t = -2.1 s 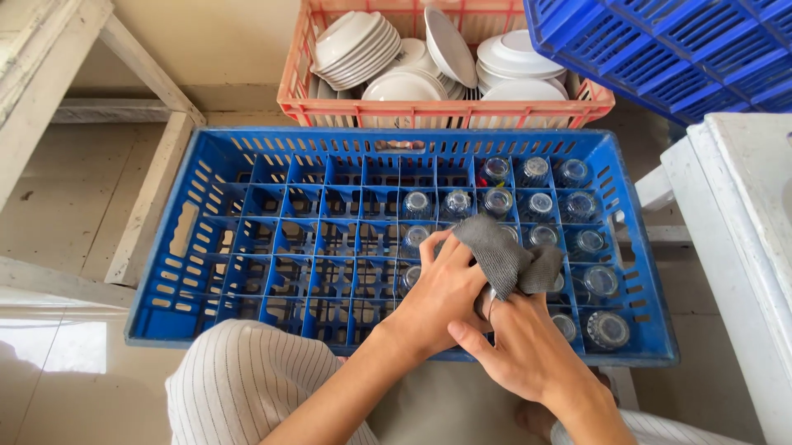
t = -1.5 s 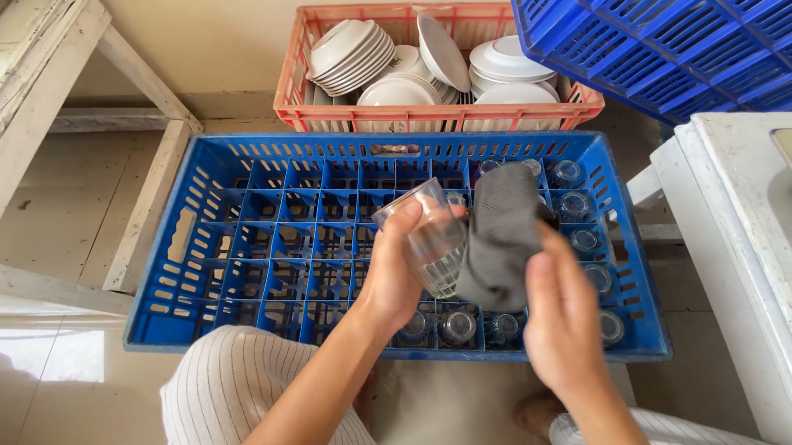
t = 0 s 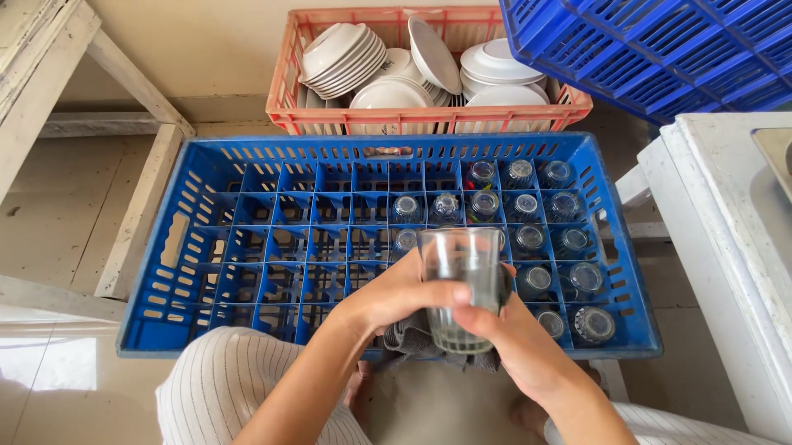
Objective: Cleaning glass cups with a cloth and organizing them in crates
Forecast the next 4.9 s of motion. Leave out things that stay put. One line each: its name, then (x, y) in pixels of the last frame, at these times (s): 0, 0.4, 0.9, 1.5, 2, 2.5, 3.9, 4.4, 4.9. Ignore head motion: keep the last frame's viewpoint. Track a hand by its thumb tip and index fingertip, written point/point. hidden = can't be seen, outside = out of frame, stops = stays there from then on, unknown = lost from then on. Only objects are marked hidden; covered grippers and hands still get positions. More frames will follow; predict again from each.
dark gray cloth: (415, 336) (472, 299) (414, 296) (423, 278) (448, 231) (443, 221) outside hidden outside
clear glass with fluted base: (462, 288) (433, 241) (481, 240) (469, 201) (462, 170) (443, 168) stops
left hand: (468, 295)/(497, 248) (441, 237)/(447, 215) (436, 235)/(422, 219) (420, 239)/(442, 193) (441, 193)/(444, 159) (431, 177)/(431, 158) outside outside outside
right hand: (456, 308)/(441, 275) (430, 301)/(469, 256) (457, 271)/(474, 247) (451, 218)/(493, 187) (448, 185)/(471, 153) (435, 181)/(448, 154) outside unknown

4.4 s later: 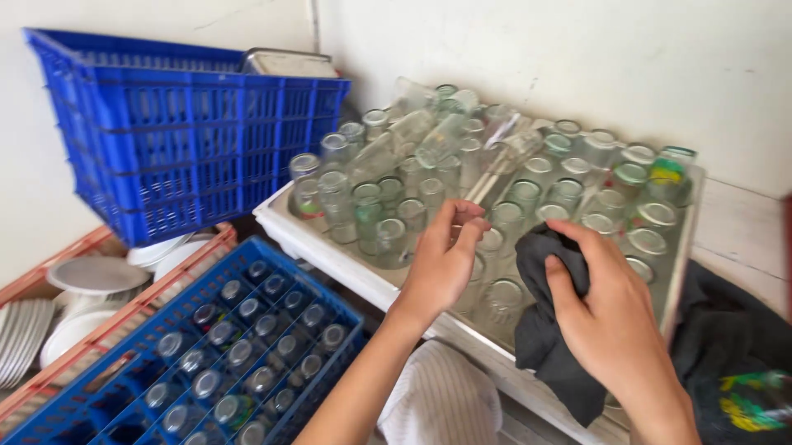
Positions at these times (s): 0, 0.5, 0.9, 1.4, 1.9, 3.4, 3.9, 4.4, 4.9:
dark gray cloth: (553, 315) (570, 256) (559, 221) (567, 223) (581, 213) (165, 342) (203, 319) (193, 355) (139, 424)
clear straight-sided glass: (516, 150) (516, 150) (516, 150) (506, 151) (514, 127) (129, 415) (126, 415) (164, 424) (106, 432)
left hand: (476, 223)/(483, 217) (508, 172)/(487, 163) (512, 174)/(492, 148) (511, 168)/(482, 153) (497, 120)/(489, 134) (87, 414)/(152, 383) (84, 400)/(148, 366) (127, 386)/(196, 384) (90, 419)/(128, 401)
right hand: (554, 264)/(550, 223) (554, 196)/(561, 181) (539, 165)/(551, 154) (548, 171)/(557, 156) (589, 130)/(602, 134) (156, 365)/(158, 327) (211, 313)/(213, 287) (192, 388)/(189, 366) (151, 419)/(131, 444)

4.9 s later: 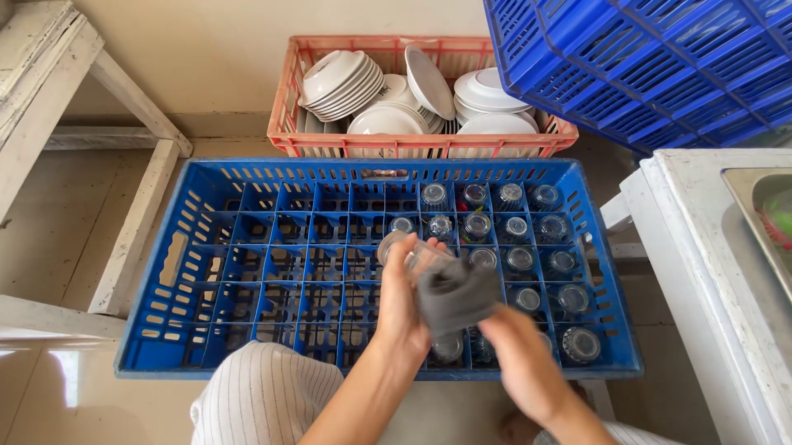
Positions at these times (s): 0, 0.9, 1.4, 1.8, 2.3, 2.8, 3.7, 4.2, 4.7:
dark gray cloth: (458, 294) (476, 303) (475, 301) (471, 306) (465, 308) (472, 296) (561, 262) (567, 260) (463, 322)
clear straight-sided glass: (418, 263) (465, 288) (461, 284) (460, 296) (457, 297) (450, 283) (445, 279) (463, 298) (453, 282)
left hand: (411, 236)/(433, 242) (475, 273)/(462, 247) (469, 257)/(471, 258) (450, 257)/(456, 263) (450, 237)/(455, 256) (434, 237)/(438, 244) (438, 229)/(461, 252) (458, 244)/(505, 279) (444, 252)/(469, 286)
right hand: (479, 307)/(434, 299) (478, 328)/(462, 286) (431, 367)/(444, 278) (424, 350)/(434, 282) (414, 367)/(434, 276) (416, 350)/(440, 263) (560, 286)/(549, 262) (555, 283)/(542, 288) (448, 349)/(451, 322)

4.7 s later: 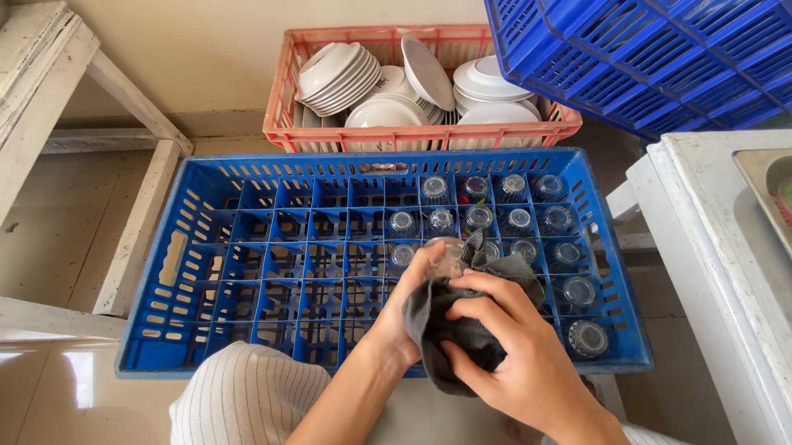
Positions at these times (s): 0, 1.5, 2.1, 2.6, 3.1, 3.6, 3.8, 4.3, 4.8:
dark gray cloth: (460, 315) (442, 324) (500, 279) (511, 281) (490, 314) (484, 333) (510, 300) (508, 305) (500, 322)
clear straight-sided glass: (450, 274) (442, 290) (432, 277) (440, 279) (435, 278) (437, 277) (452, 284) (455, 292) (452, 293)
left hand: (441, 243)/(467, 278) (430, 254)/(470, 274) (395, 230)/(458, 250) (426, 238)/(461, 260) (422, 238)/(459, 257) (418, 242)/(461, 268) (427, 251)/(473, 263) (436, 253)/(478, 276) (442, 252)/(471, 275)
right hand: (446, 343)/(448, 315) (436, 366)/(408, 324) (509, 277)/(535, 228) (534, 273)/(522, 253) (471, 306)/(467, 293) (472, 327)/(466, 321) (494, 286)/(493, 254) (491, 288)/(486, 268) (482, 315)/(464, 298)

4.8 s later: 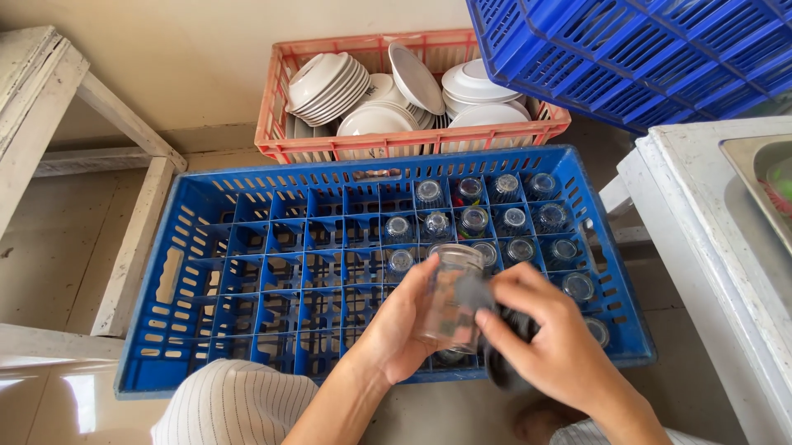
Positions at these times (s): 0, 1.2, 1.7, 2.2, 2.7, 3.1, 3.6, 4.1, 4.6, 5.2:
dark gray cloth: (499, 324) (507, 368) (459, 352) (454, 390) (463, 334) (470, 295) (482, 287) (452, 320) (550, 261) (497, 282)
clear straight-sided glass: (449, 297) (434, 287) (425, 269) (443, 273) (426, 258) (425, 263) (431, 264) (436, 263) (453, 300) (476, 312)
left hand: (437, 256)/(468, 278) (419, 251)/(462, 270) (413, 251)/(450, 256) (433, 254)/(449, 251) (412, 244)/(413, 231) (411, 242)/(435, 243) (417, 242)/(443, 247) (420, 238)/(448, 252) (481, 297)/(471, 282) (496, 352)/(502, 294)
right hand: (480, 317)/(462, 301) (481, 351)/(474, 353) (458, 345)/(449, 307) (454, 352)/(429, 301) (466, 335)/(454, 293) (482, 318)/(467, 278) (493, 312)/(473, 272) (460, 336)/(438, 293) (551, 263)/(574, 231) (498, 292)/(478, 290)

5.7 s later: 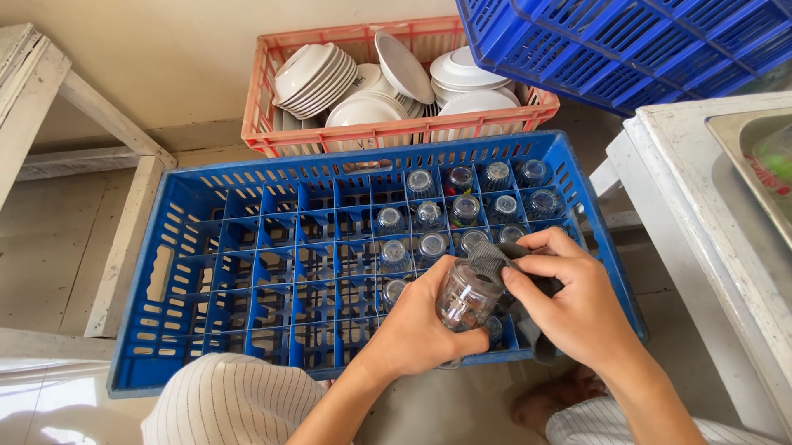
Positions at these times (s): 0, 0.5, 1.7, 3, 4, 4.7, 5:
dark gray cloth: (517, 282) (499, 289) (485, 302) (506, 258) (423, 283) (469, 253) (460, 303)
clear straight-sided glass: (470, 294) (469, 301) (424, 266) (409, 267) (421, 274) (445, 281) (433, 295)
left hand: (483, 337)/(480, 294) (487, 338)/(495, 272) (434, 239)/(435, 233) (391, 225)/(429, 247) (398, 236)/(468, 254) (428, 249)/(453, 244) (409, 253)/(430, 241)
right hand: (507, 273)/(501, 277) (491, 286)/(475, 287) (484, 292)/(488, 277) (508, 274)/(508, 253) (432, 334)/(421, 290) (484, 291)/(469, 251) (452, 299)/(453, 266)

